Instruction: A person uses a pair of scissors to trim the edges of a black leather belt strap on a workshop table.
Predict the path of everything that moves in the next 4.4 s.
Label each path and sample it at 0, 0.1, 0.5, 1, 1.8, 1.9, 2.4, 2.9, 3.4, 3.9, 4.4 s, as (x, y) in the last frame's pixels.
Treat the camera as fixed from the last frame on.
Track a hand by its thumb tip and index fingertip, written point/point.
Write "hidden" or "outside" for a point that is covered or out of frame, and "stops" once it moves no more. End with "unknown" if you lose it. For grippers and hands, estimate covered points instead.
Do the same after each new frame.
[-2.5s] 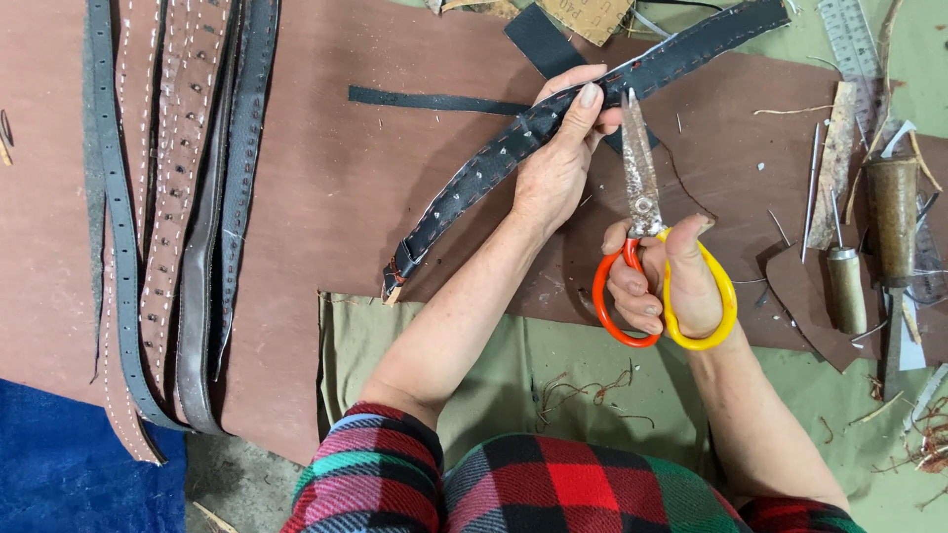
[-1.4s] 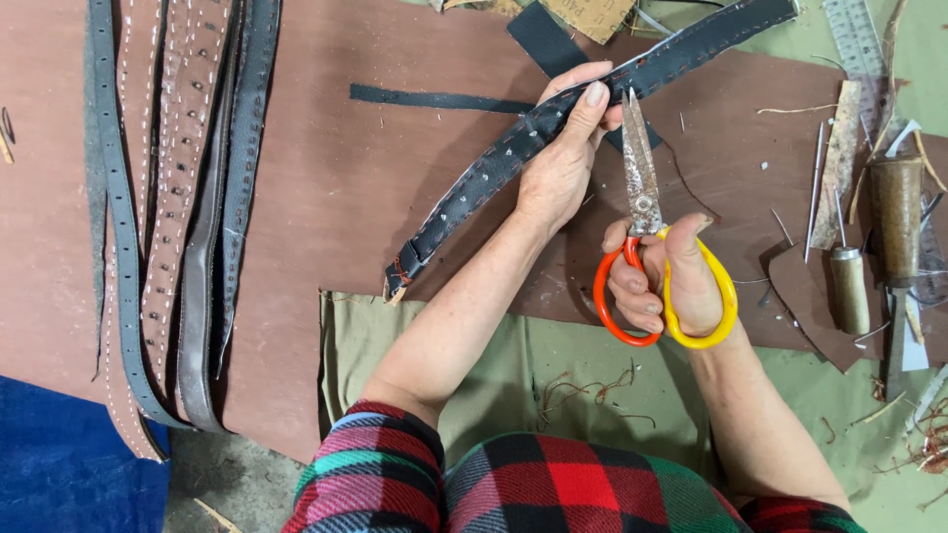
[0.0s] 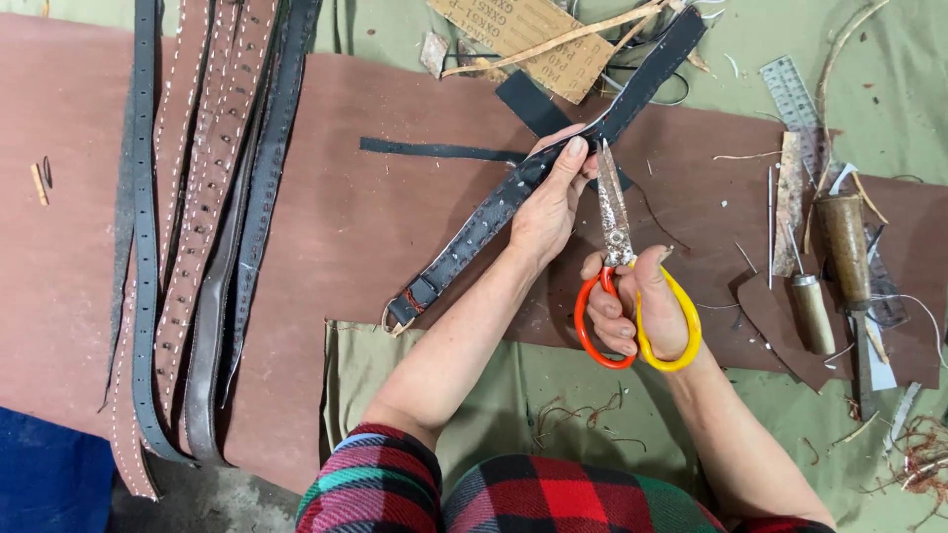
left hand: (578, 141)/(580, 121) (577, 139)/(581, 118) (578, 139)/(585, 118) (580, 139)/(585, 119) (594, 145)/(598, 121) (600, 147)/(603, 125) (600, 149)/(605, 129) (586, 144)/(595, 131) (585, 145)/(598, 149) (579, 140)/(599, 137) (572, 136)/(594, 136)
right hand: (663, 248)/(580, 271) (660, 248)/(580, 271) (660, 245)/(582, 269) (661, 242)/(582, 270) (641, 243)/(574, 263) (641, 244)/(575, 266) (637, 247)/(580, 274) (644, 245)/(587, 270) (647, 247)/(583, 272) (640, 252)/(588, 277) (632, 259)/(603, 293)

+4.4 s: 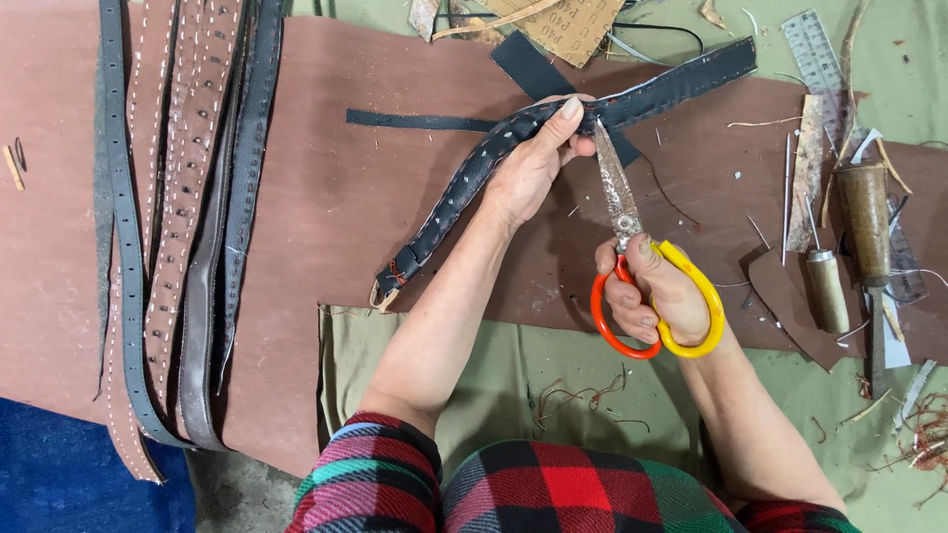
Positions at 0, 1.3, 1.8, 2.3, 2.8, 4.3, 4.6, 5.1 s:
left hand: (573, 106)/(597, 106) (581, 98)/(584, 142) (581, 101)/(582, 132) (577, 101)/(584, 129) (579, 103)/(585, 125) (576, 112)/(574, 142) (580, 114)/(579, 143) (573, 118)/(567, 148)

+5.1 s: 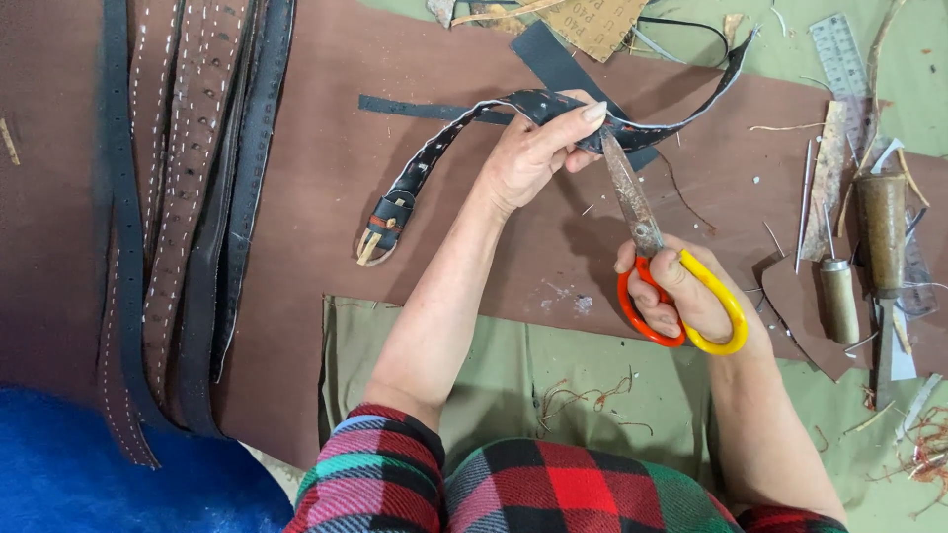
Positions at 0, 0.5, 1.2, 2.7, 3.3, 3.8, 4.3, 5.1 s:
scissors with orange and yellow handles: (650, 246) (656, 245) (656, 241) (660, 253) (669, 229) (685, 224) (700, 234) (710, 237)
black leather belt with buckle: (545, 105) (548, 106) (553, 115) (543, 104) (566, 113) (627, 107) (650, 125) (658, 173)
left hand: (602, 112)/(591, 143) (600, 110)/(605, 117) (603, 106)/(613, 115) (601, 122)/(578, 153) (604, 95)/(631, 134) (620, 88)/(645, 51) (666, 113)/(666, 105) (667, 122)/(663, 104)
right hand: (657, 252)/(620, 271) (662, 250)/(623, 266) (665, 248)/(621, 260) (644, 272)/(633, 276) (671, 229)/(636, 247) (686, 232)/(653, 252) (677, 259)/(661, 244) (667, 257)/(724, 197)

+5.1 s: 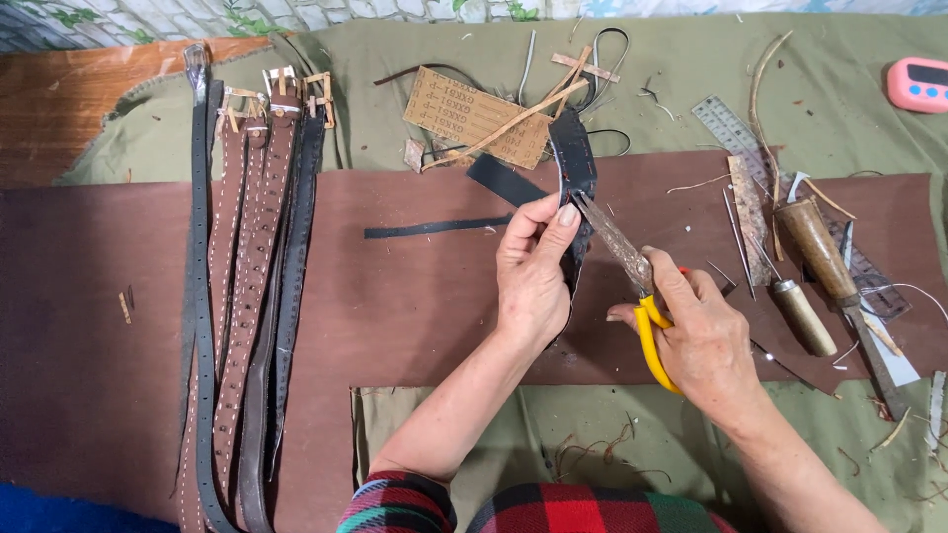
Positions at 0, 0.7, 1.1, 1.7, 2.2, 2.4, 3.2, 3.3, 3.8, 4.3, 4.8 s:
scissors with orange and yellow handles: (644, 284) (670, 313) (645, 300) (654, 322) (658, 344) (656, 348) (635, 358) (634, 357) (630, 368) (641, 366) (672, 455)
black leather belt with buckle: (576, 244) (579, 239) (578, 247) (573, 244) (542, 268) (534, 274) (515, 290) (513, 289) (510, 302) (513, 298) (544, 388)
left hand: (568, 209)/(565, 196) (572, 217)/(578, 198) (568, 222)/(565, 200) (568, 216)/(579, 198) (549, 238)/(566, 241) (544, 246)/(557, 250) (534, 263)/(531, 277) (533, 261)/(529, 278) (527, 276)/(518, 293) (531, 265)/(521, 287) (554, 357)/(565, 368)
right hand: (618, 308)/(643, 251) (716, 335)/(623, 323) (610, 342)/(635, 277) (685, 338)/(609, 332) (689, 364)/(622, 369) (688, 364)/(622, 373) (659, 376)/(609, 388) (656, 376)/(608, 389) (648, 384)/(607, 398) (664, 386)/(615, 394) (713, 484)/(642, 472)

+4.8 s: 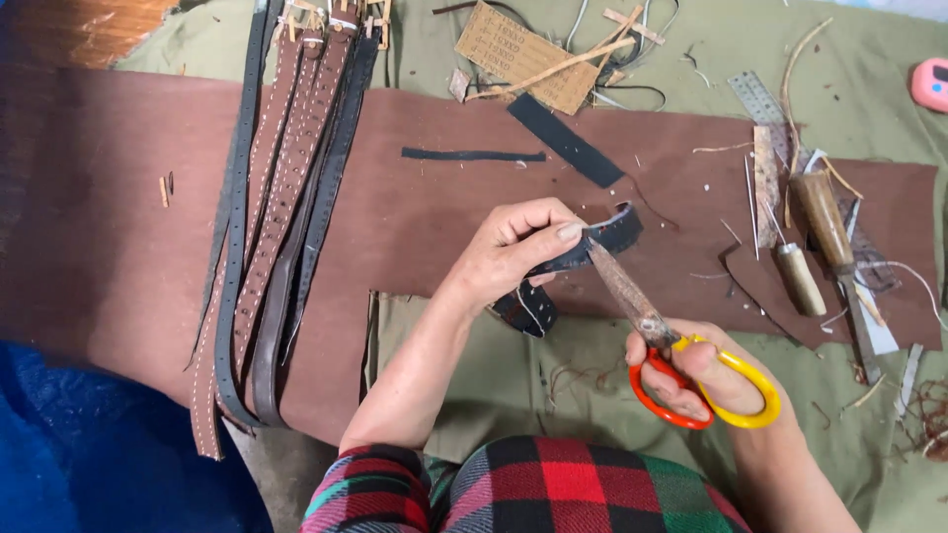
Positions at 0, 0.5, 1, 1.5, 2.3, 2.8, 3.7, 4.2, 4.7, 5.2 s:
scissors with orange and yellow handles: (662, 339) (657, 366) (670, 407) (679, 437) (676, 447) (676, 442) (664, 438) (661, 440) (658, 434) (659, 427)
black leather belt with buckle: (560, 261) (561, 300) (553, 338) (551, 367) (538, 379) (543, 372) (543, 361) (541, 364) (542, 360) (548, 354)
left hand: (575, 229)/(580, 247) (572, 269)/(588, 270) (575, 308)/(574, 327) (574, 347)/(579, 356) (574, 374)/(564, 380) (578, 372)/(559, 372) (575, 352)/(566, 358) (574, 352)/(562, 362) (573, 348)/(561, 356) (575, 333)/(567, 347)
right hand: (695, 351)/(631, 362) (689, 373)/(634, 392) (700, 427)/(642, 433) (704, 471)/(652, 464) (694, 485)/(658, 478) (688, 480)/(659, 474) (690, 466)/(644, 469) (689, 457)/(643, 475) (684, 460)/(636, 459) (682, 458)/(635, 452)

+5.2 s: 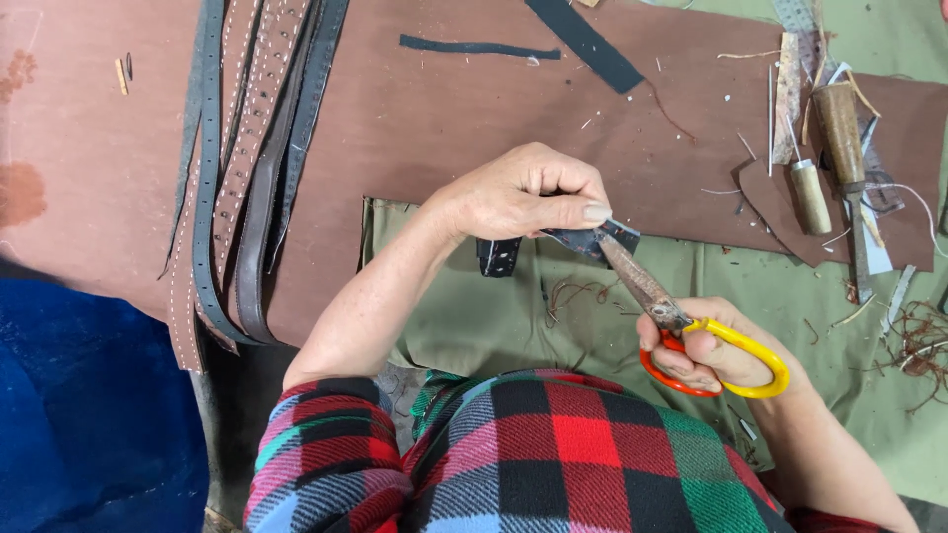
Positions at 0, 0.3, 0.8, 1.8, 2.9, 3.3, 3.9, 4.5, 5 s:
scissors with orange and yellow handles: (674, 320) (681, 303) (678, 300) (695, 318) (681, 299) (694, 297) (687, 296) (772, 264) (725, 194)
black leather belt with buckle: (570, 238) (585, 215) (589, 191) (589, 207) (596, 203) (600, 204) (597, 197) (599, 192) (627, 222)
left hand: (605, 212)/(590, 233) (609, 179)/(601, 207) (610, 204)/(623, 184) (603, 228)/(619, 201) (604, 208)/(615, 188) (610, 212)/(628, 193) (603, 205)/(615, 187) (602, 200)/(609, 175) (638, 239)/(646, 205)
right hand: (700, 344)/(644, 347) (735, 333)/(644, 324) (760, 328)/(635, 310) (796, 323)/(658, 351) (733, 297)/(649, 328) (762, 301)/(665, 330) (755, 302)/(654, 327) (843, 277)/(730, 291) (758, 202)/(667, 237)

